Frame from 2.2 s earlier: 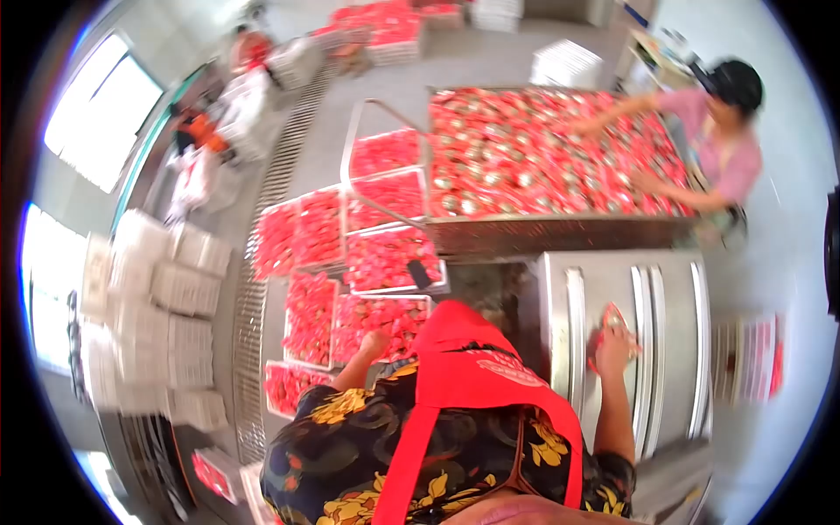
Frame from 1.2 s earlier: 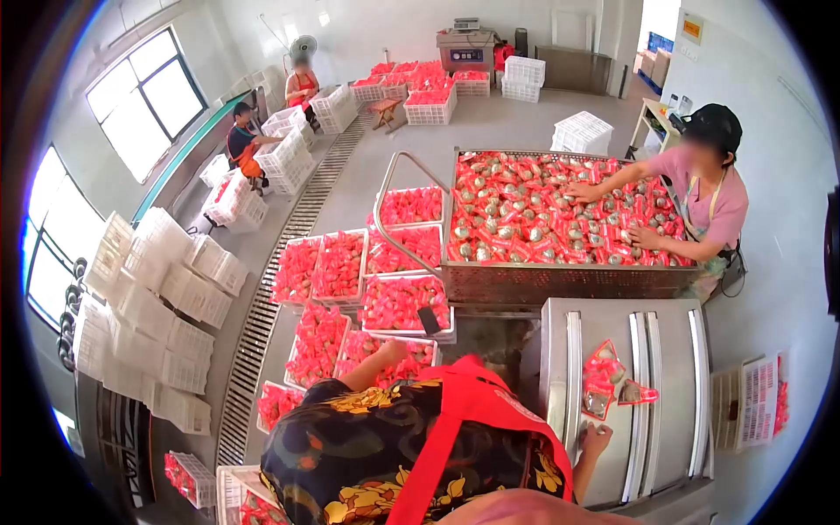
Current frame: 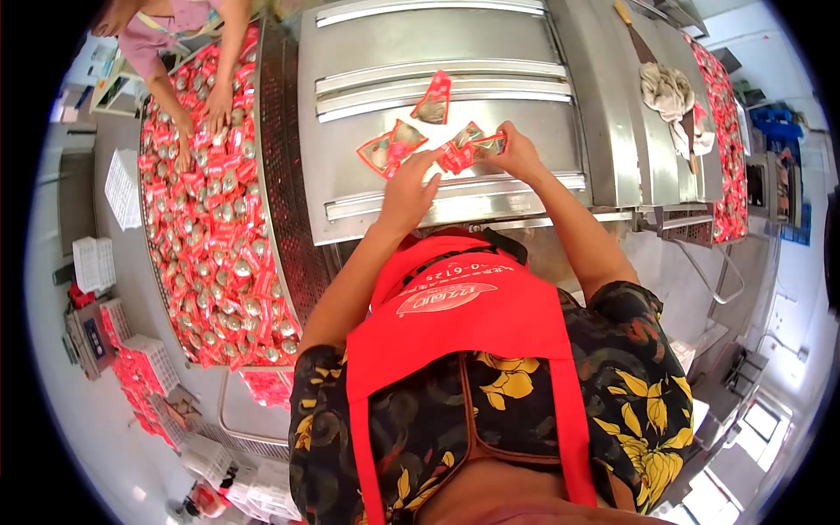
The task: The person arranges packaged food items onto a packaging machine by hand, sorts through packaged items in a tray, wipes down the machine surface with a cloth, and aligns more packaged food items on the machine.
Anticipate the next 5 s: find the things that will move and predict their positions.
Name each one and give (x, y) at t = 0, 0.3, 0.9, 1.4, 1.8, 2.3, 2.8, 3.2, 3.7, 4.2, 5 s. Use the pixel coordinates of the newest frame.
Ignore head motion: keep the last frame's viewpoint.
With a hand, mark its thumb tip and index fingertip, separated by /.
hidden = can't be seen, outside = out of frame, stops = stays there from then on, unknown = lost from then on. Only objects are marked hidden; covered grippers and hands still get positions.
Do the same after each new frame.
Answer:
red-edged food packet: (483, 148) (495, 145) (538, 146) (535, 151) (541, 150) (545, 156) (549, 165) (554, 164) (562, 167) stops
red-edged food packet: (462, 142) (470, 132) (454, 141) (454, 141) (454, 141) (454, 141) (454, 141) (454, 141) (454, 141) (463, 136) (491, 147)
left hand: (438, 178)/(436, 155) (490, 162)/(496, 134) (536, 151)/(534, 149) (522, 163)/(522, 152) (529, 163)/(528, 153) (536, 170)/(535, 162) (541, 174)/(539, 169) (544, 161)/(537, 165) (546, 166)/(545, 168) (474, 144)/(476, 125) (481, 146)/(478, 152)
right hand: (479, 157)/(498, 139) (489, 159)/(497, 138) (552, 158)/(553, 151) (552, 167)/(554, 158) (563, 170)/(561, 157) (567, 169)/(566, 158) (576, 173)/(577, 169) (578, 191)/(580, 188) (586, 193)/(587, 189) (564, 182)/(566, 176) (506, 149)/(508, 151)

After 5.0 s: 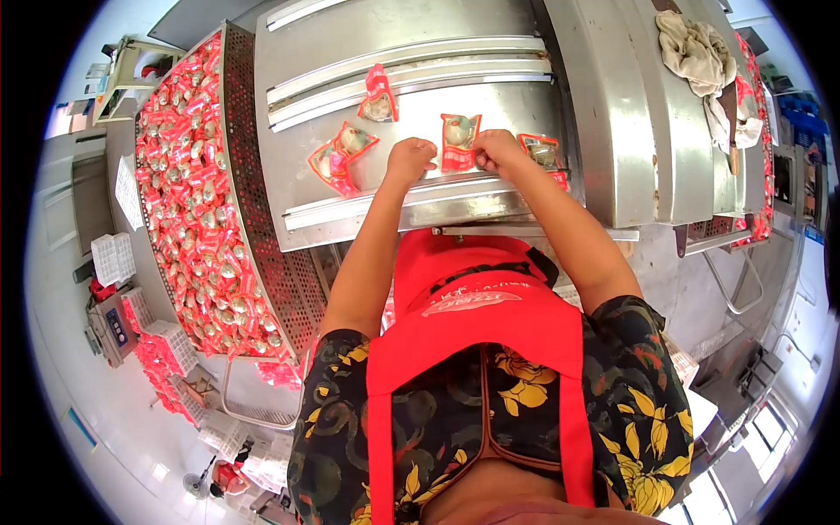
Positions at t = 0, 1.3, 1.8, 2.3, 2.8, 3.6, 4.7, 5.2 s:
red-edged food packet: (459, 140) (477, 141) (474, 142) (480, 152) (487, 152) (483, 157) (501, 160) (501, 160)
red-edged food packet: (378, 96) (378, 96) (378, 96) (378, 96) (378, 96) (398, 113) (437, 156) (434, 154)
left hand: (437, 144)/(437, 150) (460, 155)/(456, 142) (460, 163)/(457, 148) (466, 168)/(462, 162) (475, 158)/(471, 165) (396, 124)/(389, 122) (412, 166)/(411, 165) (410, 164)/(407, 163)
right hand: (470, 145)/(472, 147) (493, 167)/(498, 143) (498, 167)/(499, 145) (506, 169)/(511, 156) (503, 186)/(504, 182) (460, 154)/(459, 158) (460, 166)/(460, 159) (454, 170)/(457, 157)

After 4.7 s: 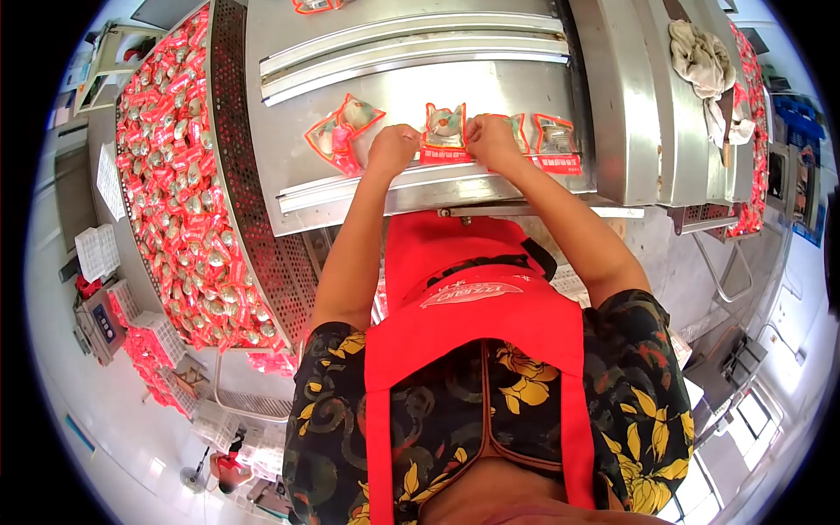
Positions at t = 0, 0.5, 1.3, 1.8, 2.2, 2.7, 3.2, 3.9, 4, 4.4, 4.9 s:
red-edged food packet: (356, 118) (356, 118) (353, 112) (375, 136) (389, 133) (400, 129) (393, 134) (395, 142) (394, 145) (402, 151) (402, 151)
red-edged food packet: (331, 142) (331, 142) (325, 141) (321, 140) (290, 122) (290, 122) (290, 122) (290, 122) (290, 122) (311, 136) (316, 147)
left hand: (418, 143)/(416, 141) (416, 141)/(413, 139) (348, 134)/(336, 124) (364, 171)/(356, 154) (355, 144)/(353, 139) (366, 137)/(371, 142) (369, 153)/(367, 142) (370, 156)/(367, 160) (355, 149)/(351, 149) (310, 145)/(311, 148) (318, 156)/(317, 157)
right hand: (470, 144)/(471, 137) (465, 148)/(468, 135) (453, 177)/(457, 173) (387, 141)/(387, 141) (398, 141)/(399, 138) (409, 140)/(410, 137) (411, 140)/(411, 133) (398, 175)/(400, 166) (401, 178)/(401, 173) (355, 158)/(359, 151) (341, 153)/(349, 137)

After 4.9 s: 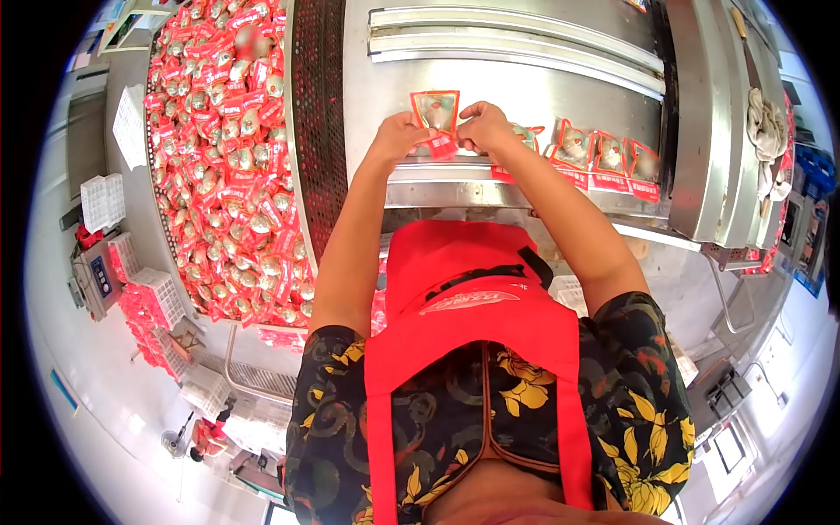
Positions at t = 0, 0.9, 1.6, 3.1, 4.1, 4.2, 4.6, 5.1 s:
red-edged food packet: (436, 121) (454, 141) (459, 147) stops
red-edged food packet: hidden hidden hidden hidden hidden (630, 422) (623, 418) (686, 401)
left hand: (435, 131)/(429, 131) (431, 150)/(429, 140) (519, 189)/(525, 176) (627, 204)/(630, 194) (616, 260)/(626, 249) (593, 262)/(599, 250) (573, 291)/(571, 282) (613, 309)/(613, 299)
right hand: (457, 133)/(465, 118) (477, 149)/(486, 133) (564, 191)/(563, 178) (630, 344)/(635, 337) (634, 418)/(637, 417) (629, 415)/(631, 416) (624, 413)/(622, 414) (686, 410)/(688, 410)

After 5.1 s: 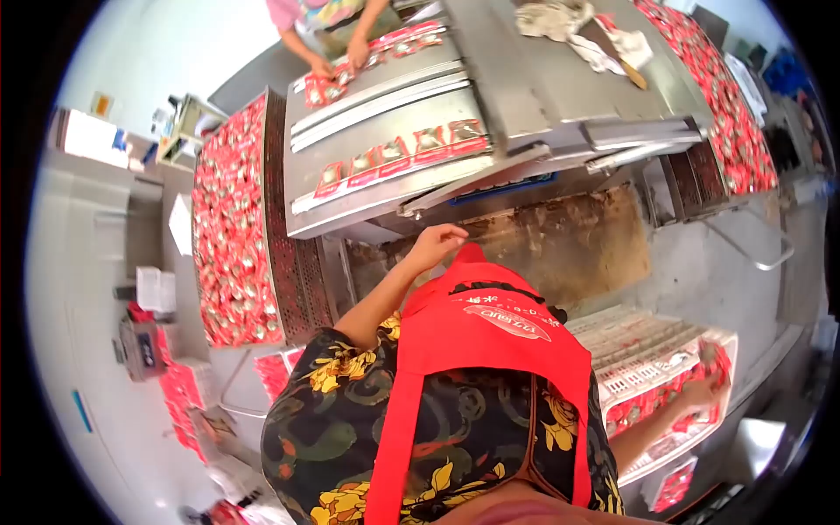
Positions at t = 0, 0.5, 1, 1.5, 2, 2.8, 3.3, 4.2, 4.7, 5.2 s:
red-edged food packet: (710, 360) (357, 206) (334, 193) (325, 187) (291, 180) (315, 187) (313, 190) (304, 188) stops
left hand: (460, 242)/(464, 237) (342, 189)/(368, 193) (321, 185)/(325, 182) (311, 195)/(319, 194) (274, 190)/(280, 185) (297, 192)/(301, 186) (297, 197)/(299, 190) (301, 204)/(304, 198) (338, 187)/(337, 178) (391, 174)/(389, 157)
right hand: (718, 372)/(722, 371) (343, 217)/(328, 210) (321, 182)/(327, 187) (313, 177)/(315, 175) (281, 167)/(281, 171) (311, 178)/(312, 173) (311, 184)/(309, 178) (316, 195)/(313, 192) (350, 191)/(349, 185) (433, 192)/(431, 185)

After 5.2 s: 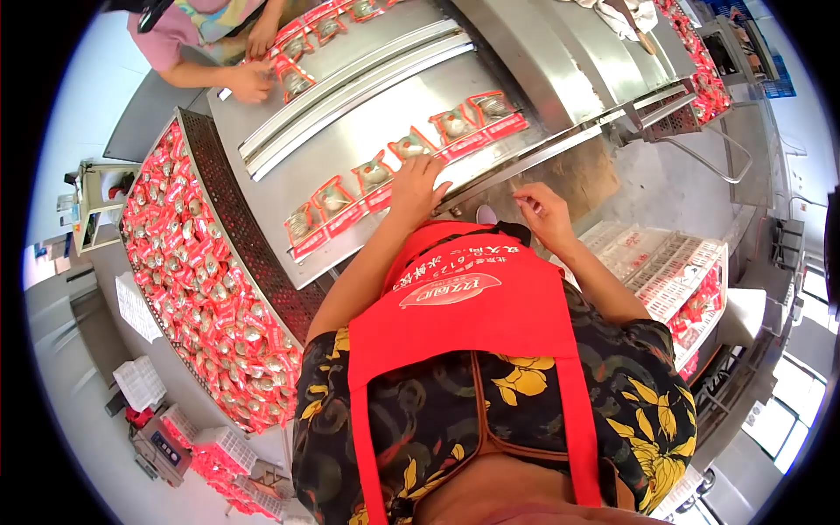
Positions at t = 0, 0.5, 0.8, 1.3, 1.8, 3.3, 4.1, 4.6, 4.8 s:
off-white cloth: (627, 16) (627, 16) (627, 16) (627, 16) (627, 16) (627, 16) (635, 18) (607, 46) (621, 73)
wooden-handled scraper: (637, 28) (637, 28) (637, 28) (637, 28) (637, 28) outside outside stops
left hand: (447, 185)/(442, 165) (478, 169)/(477, 155) (412, 187)/(406, 177) (368, 214)/(358, 204) (383, 224)/(373, 214) (497, 280)/(494, 279) (495, 269)/(494, 272) (534, 199)/(525, 195) (642, 146)/(589, 117)
right hand: (521, 203)/(518, 195) (599, 185)/(597, 181) (601, 179)/(599, 176) (593, 190)/(590, 187) (652, 135)/(648, 127) outside (645, 38)/(647, 22) (625, 60)/(626, 32) (643, 116)/(635, 75)

